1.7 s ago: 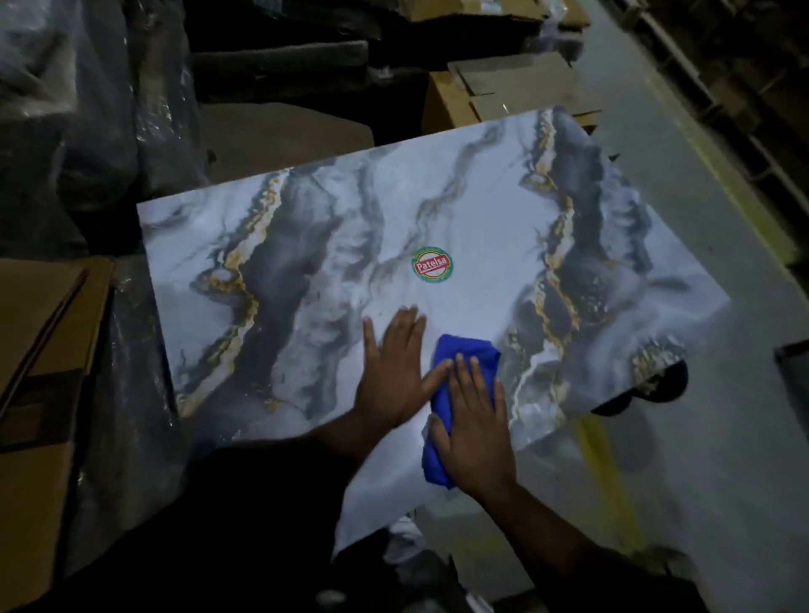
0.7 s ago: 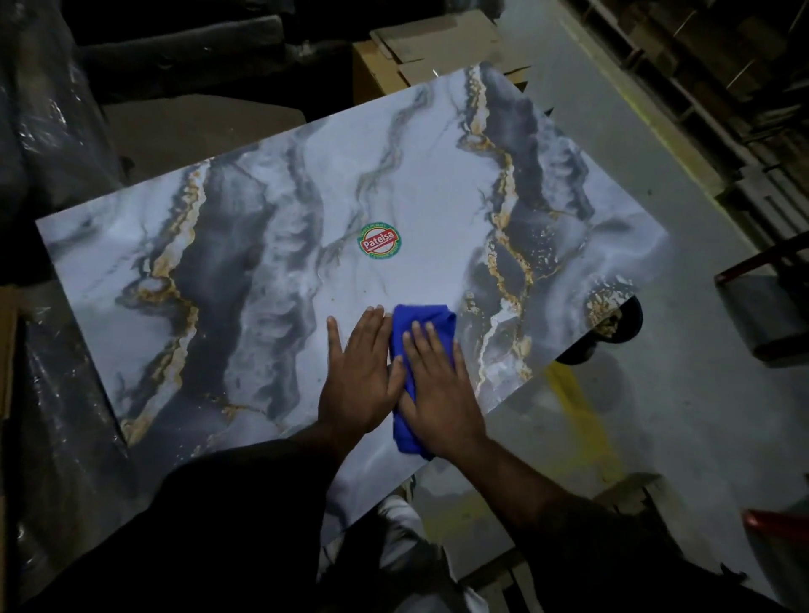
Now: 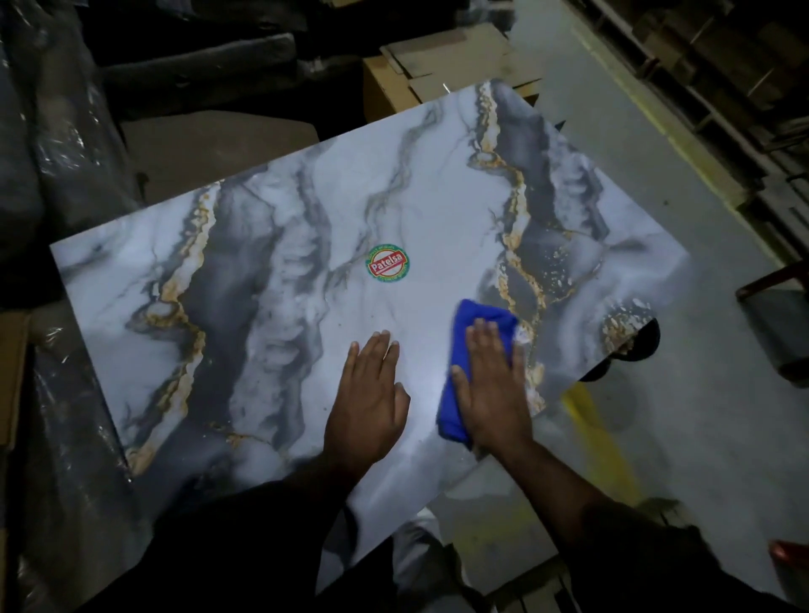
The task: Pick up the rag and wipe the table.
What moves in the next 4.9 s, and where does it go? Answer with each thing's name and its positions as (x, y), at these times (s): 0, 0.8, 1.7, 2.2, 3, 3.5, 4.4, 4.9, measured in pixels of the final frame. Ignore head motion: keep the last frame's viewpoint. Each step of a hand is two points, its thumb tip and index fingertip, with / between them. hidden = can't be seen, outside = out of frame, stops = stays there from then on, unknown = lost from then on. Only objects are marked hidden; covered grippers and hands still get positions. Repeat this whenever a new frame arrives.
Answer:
blue cloth rag: (477, 370) (474, 308) (442, 261) (394, 231) (402, 214) (365, 155) (442, 294) (531, 357)
left hand: (393, 383)/(392, 345) (368, 299)/(355, 266) (346, 239)/(342, 240) (338, 224)/(327, 208) (337, 216)/(321, 194) (338, 218)/(322, 193) (365, 243)/(347, 216) (473, 311)/(452, 287)
right hand: (459, 365)/(476, 327) (456, 316)/(468, 279) (431, 277)/(424, 232) (376, 245)/(378, 203) (386, 231)/(390, 189) (339, 162)/(361, 130) (421, 312)/(428, 264) (507, 356)/(546, 327)

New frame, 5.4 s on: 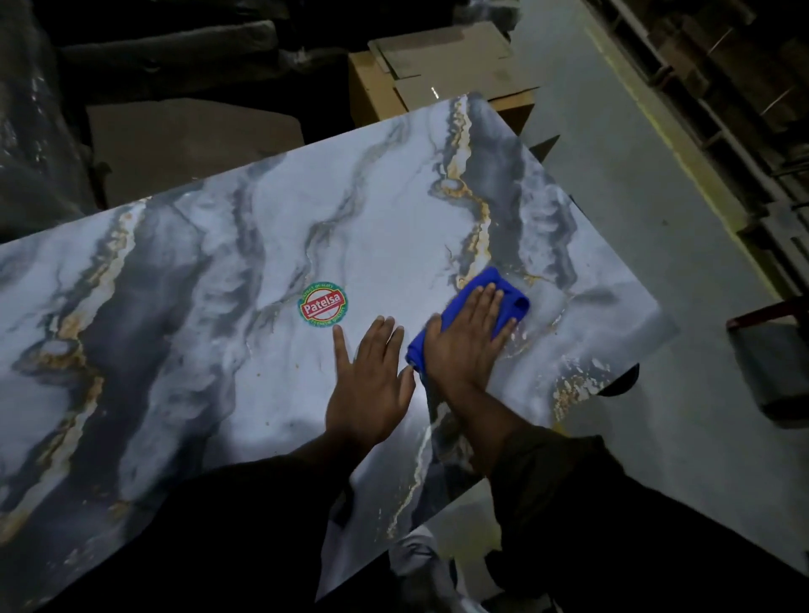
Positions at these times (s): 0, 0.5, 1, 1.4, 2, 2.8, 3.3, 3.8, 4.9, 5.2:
blue cloth rag: (468, 320) (505, 369) (460, 365) (454, 268) (446, 239) (423, 182) (346, 169) (374, 268) (477, 426) (569, 370)
left hand: (409, 365)/(396, 329) (397, 378)/(392, 331) (398, 355)/(394, 331) (391, 307)/(379, 278) (365, 257)/(352, 232) (367, 256)/(351, 224) (364, 250)/(339, 208) (356, 245)/(339, 209) (451, 344)/(441, 314) (457, 341)/(444, 312)
right hand: (439, 316)/(484, 293) (486, 387)/(510, 344) (445, 389)/(455, 331) (424, 274)/(463, 239) (420, 248)/(456, 216) (402, 190)/(429, 157) (329, 184)/(324, 143) (362, 288)/(344, 246) (447, 443)/(467, 391) (548, 372)/(578, 342)

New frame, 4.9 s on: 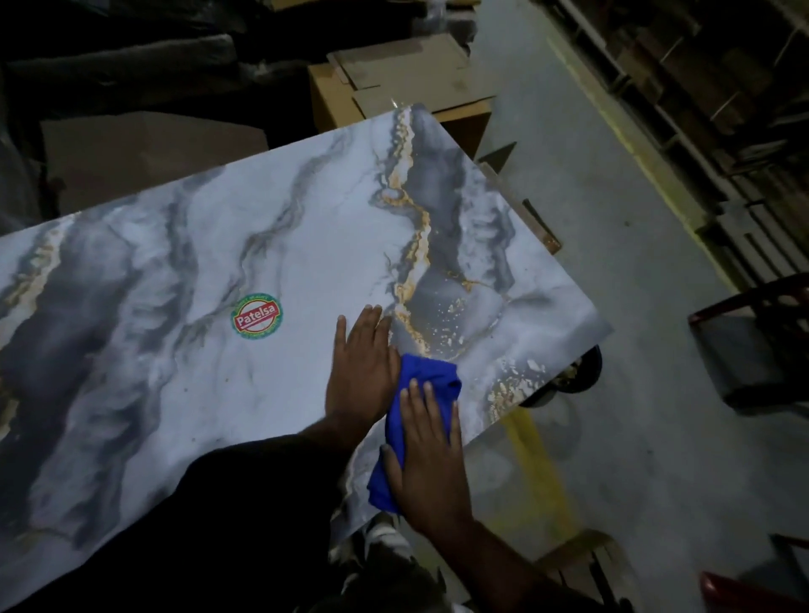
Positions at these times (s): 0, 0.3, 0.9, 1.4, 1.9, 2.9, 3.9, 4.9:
blue cloth rag: (416, 427) (508, 367) (498, 359) (499, 362) (528, 327) (526, 293) (452, 228) (533, 294)
left hand: (389, 347)/(382, 318) (394, 344)/(384, 316) (403, 348)/(391, 317) (406, 345)/(391, 324) (487, 305)/(469, 277) (451, 285)/(426, 251) (425, 275)/(408, 242) (441, 280)/(414, 249)
right hand: (386, 446)/(407, 393) (488, 370)/(517, 340) (475, 360)/(509, 330) (480, 377)/(498, 332) (503, 332)/(526, 300) (512, 307)/(528, 261) (425, 235)/(457, 205) (506, 294)/(548, 282)

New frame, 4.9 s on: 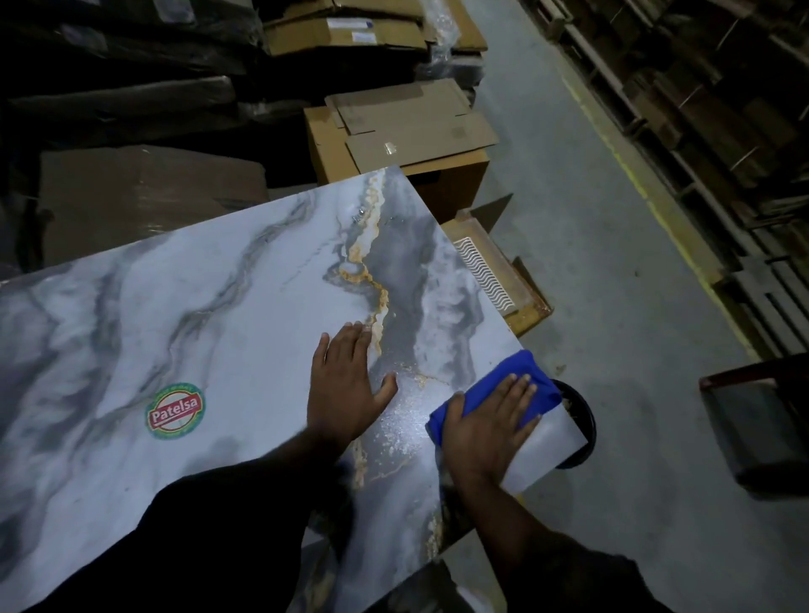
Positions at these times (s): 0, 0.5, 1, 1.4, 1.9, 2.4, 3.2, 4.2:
blue cloth rag: (496, 397) (445, 309) (399, 213) (344, 198) (370, 317) (429, 264) (436, 338) (314, 520)
left hand: (391, 374)/(366, 335) (365, 293)/(332, 270) (355, 287)/(327, 261) (354, 283)/(321, 248) (346, 277)/(321, 246) (353, 282)/(327, 257) (366, 299)/(343, 272) (302, 488)/(289, 447)
right hand: (463, 396)/(514, 382) (413, 308)/(460, 282) (372, 223)/(409, 195) (320, 216)/(330, 172) (361, 344)/(344, 296) (400, 270)/(434, 241) (411, 355)/(434, 309) (296, 562)/(279, 493)

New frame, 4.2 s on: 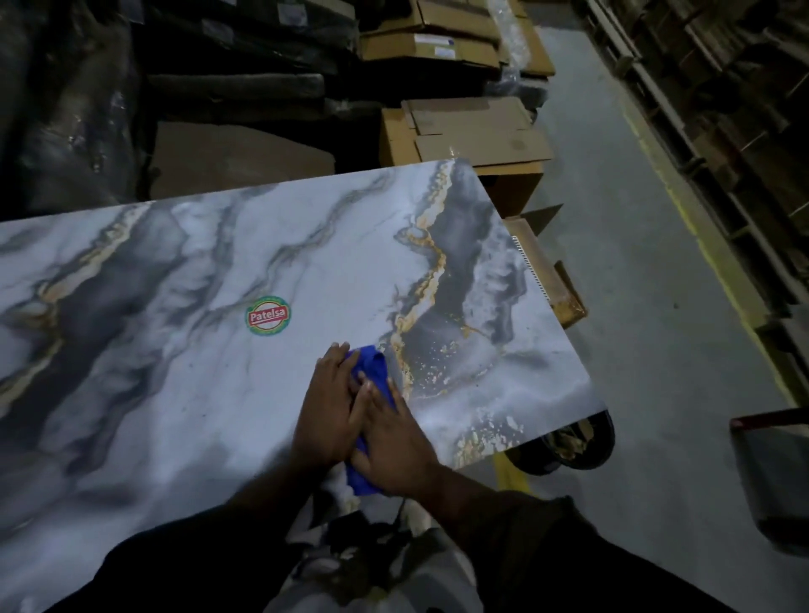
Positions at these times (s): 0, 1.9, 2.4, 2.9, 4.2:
blue cloth rag: (368, 415) (120, 555) (454, 430) (588, 387) (278, 196)
left hand: (366, 380)/(355, 355) (116, 498)/(101, 465) (379, 446)/(363, 413) (480, 421)/(465, 391) (153, 146)/(171, 53)
right hand: (348, 445)/(344, 387) (129, 593)/(104, 547) (443, 448)/(443, 408) (576, 402)/(584, 377) (303, 181)/(310, 82)

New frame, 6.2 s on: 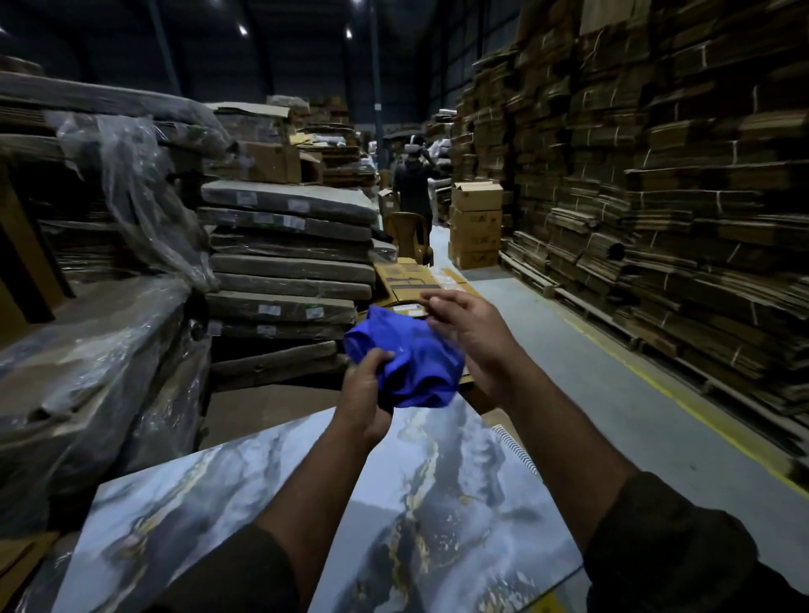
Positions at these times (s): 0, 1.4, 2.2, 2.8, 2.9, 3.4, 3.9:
blue cloth rag: (407, 358) (399, 339) (452, 335) (463, 384) (471, 400) (544, 408) (537, 426)
left hand: (400, 359)/(402, 346) (360, 346)/(362, 325) (441, 349)/(431, 319) (445, 357)/(453, 365) (451, 369)/(459, 383) (533, 399)/(529, 403) (539, 431)/(526, 427)
right hand: (432, 303)/(423, 300) (434, 333)/(432, 311) (453, 305)/(459, 299) (466, 391)/(473, 388) (480, 411)/(487, 405) (561, 425)/(564, 423) (553, 438)/(553, 428)

